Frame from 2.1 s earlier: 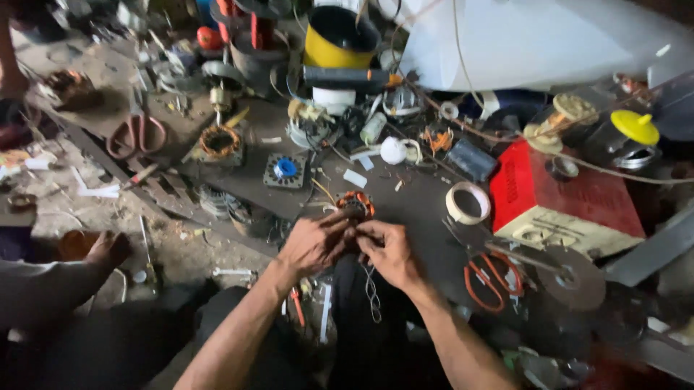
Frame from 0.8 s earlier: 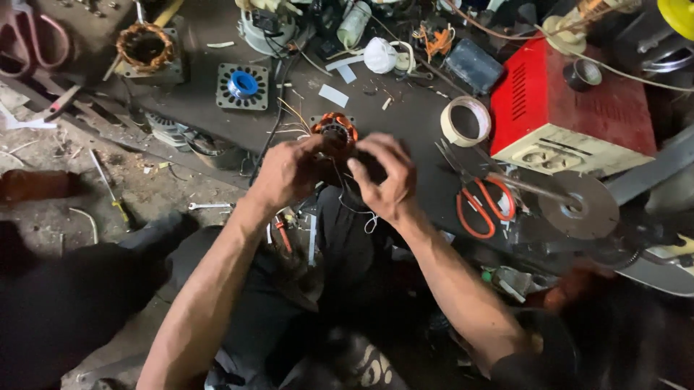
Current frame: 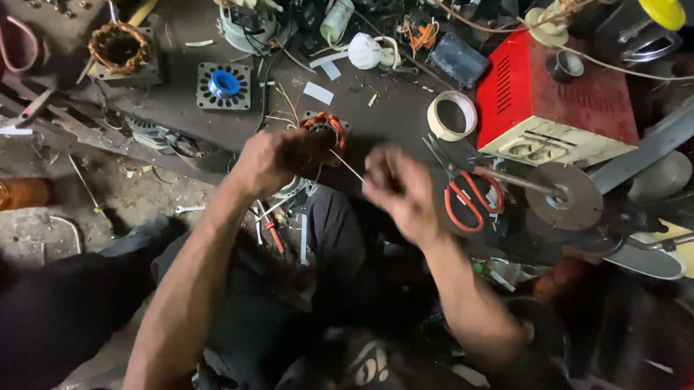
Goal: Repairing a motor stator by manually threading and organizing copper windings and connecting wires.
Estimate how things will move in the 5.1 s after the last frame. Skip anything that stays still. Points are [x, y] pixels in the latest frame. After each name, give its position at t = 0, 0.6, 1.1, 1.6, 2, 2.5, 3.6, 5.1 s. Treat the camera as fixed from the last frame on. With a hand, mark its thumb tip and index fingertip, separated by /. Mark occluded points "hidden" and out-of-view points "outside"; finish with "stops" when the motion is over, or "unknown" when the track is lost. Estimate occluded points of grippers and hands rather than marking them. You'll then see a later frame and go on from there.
white lacing string: [347, 166] [361, 197] [380, 165] [342, 196] [338, 195] [355, 207] [360, 201] [356, 199]
left hand: [296, 165]/[318, 140] [313, 166]/[320, 155] [312, 169]/[311, 158] [317, 163]/[319, 154] [311, 161]/[323, 162] [329, 171]/[326, 158] [322, 170]/[325, 161] [320, 174]/[321, 154]
right hand: [372, 183]/[371, 165] [395, 247]/[401, 246] [407, 93]/[387, 100] [348, 241]/[341, 240] [342, 234]/[337, 227] [346, 183]/[346, 172] [356, 163]/[355, 168] [389, 261]/[397, 263]

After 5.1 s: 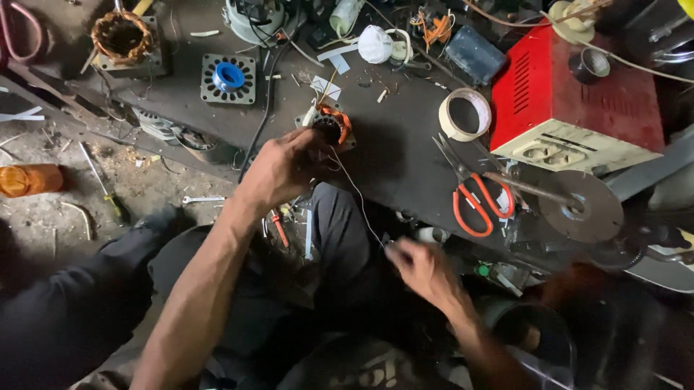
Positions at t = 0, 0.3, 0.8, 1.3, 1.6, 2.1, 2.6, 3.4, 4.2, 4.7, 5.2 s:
small copper-wound stator with lead wires: [329, 129] [316, 130] [310, 126] [316, 139] [320, 139] [323, 135] [319, 134] [325, 132] [324, 132] [323, 133] [329, 131]
white lacing string: [359, 195] [334, 154] [331, 155] [330, 203] [332, 209] [368, 219] [318, 199] [353, 205] [342, 199] [327, 190] [382, 216]
left hand: [321, 171]/[323, 150] [304, 167]/[303, 154] [301, 166]/[301, 153] [310, 168]/[314, 161] [313, 167]/[319, 160] [312, 163]/[315, 168] [323, 164]/[316, 166] [311, 173]/[312, 157] [312, 173]/[314, 159] [308, 167]/[322, 154] [308, 165]/[310, 156]
right hand: [391, 259]/[400, 260] [340, 163]/[339, 161] [347, 110]/[346, 132] [349, 251]/[341, 251] [340, 235]/[333, 235] [380, 225]/[379, 211] [333, 175]/[328, 170] [368, 173]/[368, 175] [339, 158]/[342, 147] [366, 85]/[360, 95] [434, 312]/[439, 305]

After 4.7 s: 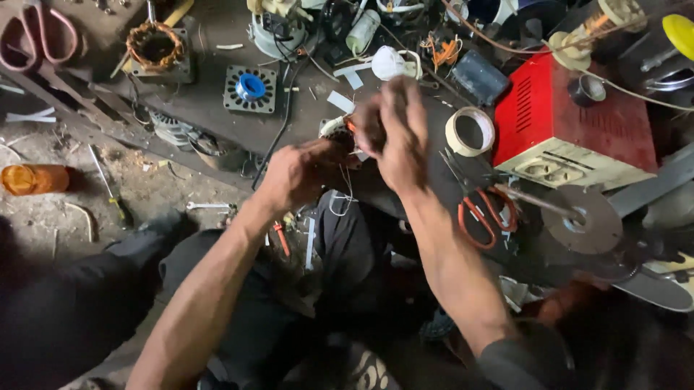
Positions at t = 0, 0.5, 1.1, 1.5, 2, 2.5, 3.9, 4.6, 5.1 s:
small copper-wound stator with lead wires: [342, 139] [346, 137] [343, 142] [348, 143] [347, 136] [345, 136] [342, 133] [331, 129] [327, 144]
white lacing string: [345, 193] [385, 225] [407, 166] [350, 186] [375, 193] [344, 184] [378, 207] [360, 200] [348, 188]
left hand: [325, 171]/[339, 159] [324, 169]/[327, 161] [334, 166]/[331, 160] [326, 160]/[329, 156] [331, 157]/[338, 163] [346, 172]/[348, 158] [334, 175]/[332, 161] [326, 167]/[325, 161] [328, 184]/[326, 165]
right hand: [389, 96]/[383, 105] [433, 323]/[438, 317] [413, 125]/[399, 123] [351, 226]/[349, 221] [382, 210]/[382, 204] [351, 178]/[347, 166] [389, 170]/[387, 173] [339, 136]/[340, 132] [388, 194]/[376, 191]

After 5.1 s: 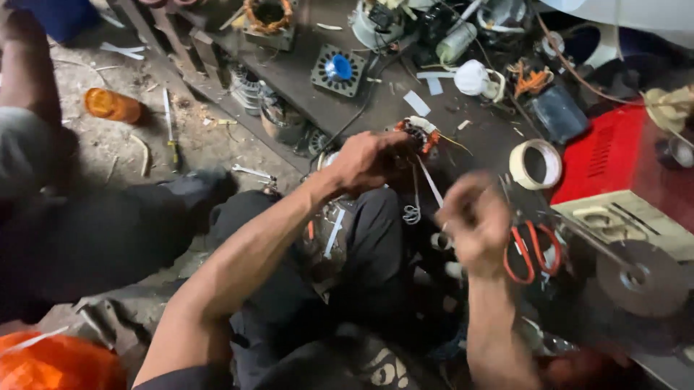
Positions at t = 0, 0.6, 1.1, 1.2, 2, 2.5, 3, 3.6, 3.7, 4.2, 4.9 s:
small copper-wound stator with lead wires: [415, 138] [431, 137] [442, 127] [443, 124] [445, 139] [444, 133] [450, 134] [443, 129] [442, 130] [438, 134] [438, 128]
white lacing string: [427, 184] [431, 197] [455, 182] [456, 180] [425, 185] [440, 207] [418, 200] [441, 209] stops
left hand: [405, 176]/[408, 157] [406, 183]/[416, 155] [420, 167]/[425, 146] [426, 159]/[427, 146] [435, 159]/[441, 153] [427, 159]/[434, 160] [440, 172]/[435, 163] [420, 169]/[425, 154] [424, 169]/[426, 156] [410, 167]/[430, 152] [420, 162]/[434, 154]
right hand: [467, 200]/[455, 194] [439, 230]/[447, 228] [499, 94]/[477, 103] [493, 92]/[473, 105] [423, 214]/[414, 210] [453, 236]/[450, 222] [419, 189]/[427, 171] [465, 183]/[463, 188] [466, 183]/[463, 187] [462, 174]/[461, 173] [454, 129]/[452, 127]

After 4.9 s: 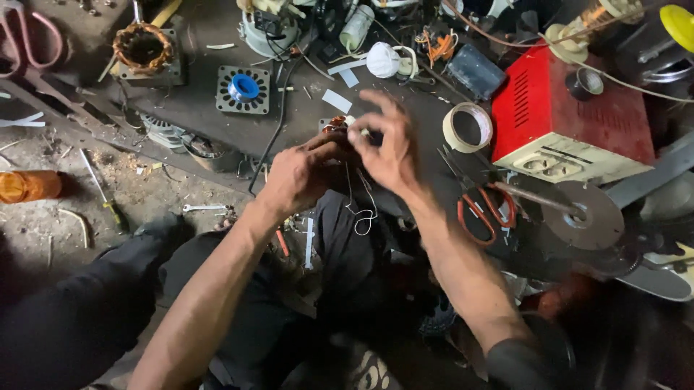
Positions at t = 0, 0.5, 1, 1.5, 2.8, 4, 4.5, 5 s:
white lacing string: [362, 211] [374, 199] [362, 181] [387, 169] [349, 198] [362, 212] [366, 218] [367, 218]
left hand: [332, 170]/[342, 159] [326, 178]/[336, 158] [333, 180]/[337, 163] [346, 178]/[341, 169] [337, 179]/[350, 166] [344, 171]/[360, 161] stops
right hand: [353, 130]/[350, 129] [387, 284]/[389, 277] [372, 206]/[378, 198] [449, 133]/[433, 137] [366, 178]/[367, 176] [399, 181]/[394, 185] [397, 168]/[394, 173] [381, 163]/[381, 163]

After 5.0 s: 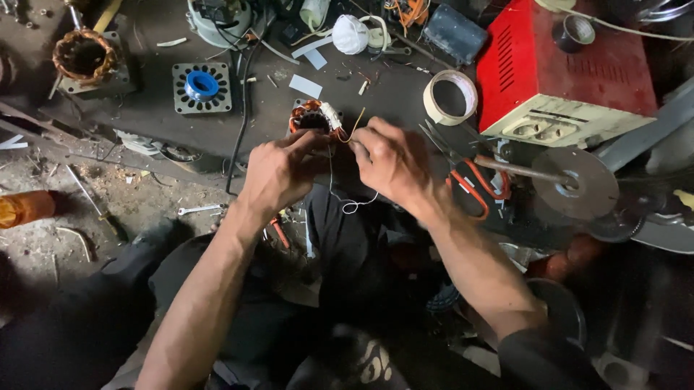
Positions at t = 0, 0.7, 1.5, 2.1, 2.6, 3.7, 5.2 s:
small copper-wound stator with lead wires: [314, 122] [310, 121] [309, 123] [314, 120] [293, 117] [300, 118] [305, 125]
white lacing string: [348, 204] [333, 200] [321, 190] [363, 191] [331, 148] [357, 179] [367, 169]
left hand: [316, 157]/[330, 148] [321, 166]/[321, 152] [311, 171]/[317, 150] [317, 162]/[331, 145] [303, 161]/[304, 144] [308, 158]/[308, 139] [327, 146]/[316, 146]
right hand: [355, 146]/[356, 145] [332, 124]/[331, 117] [344, 85]/[342, 78] [413, 275]/[420, 277] [352, 157]/[354, 173] [371, 171]/[357, 164] [403, 189]/[406, 174]

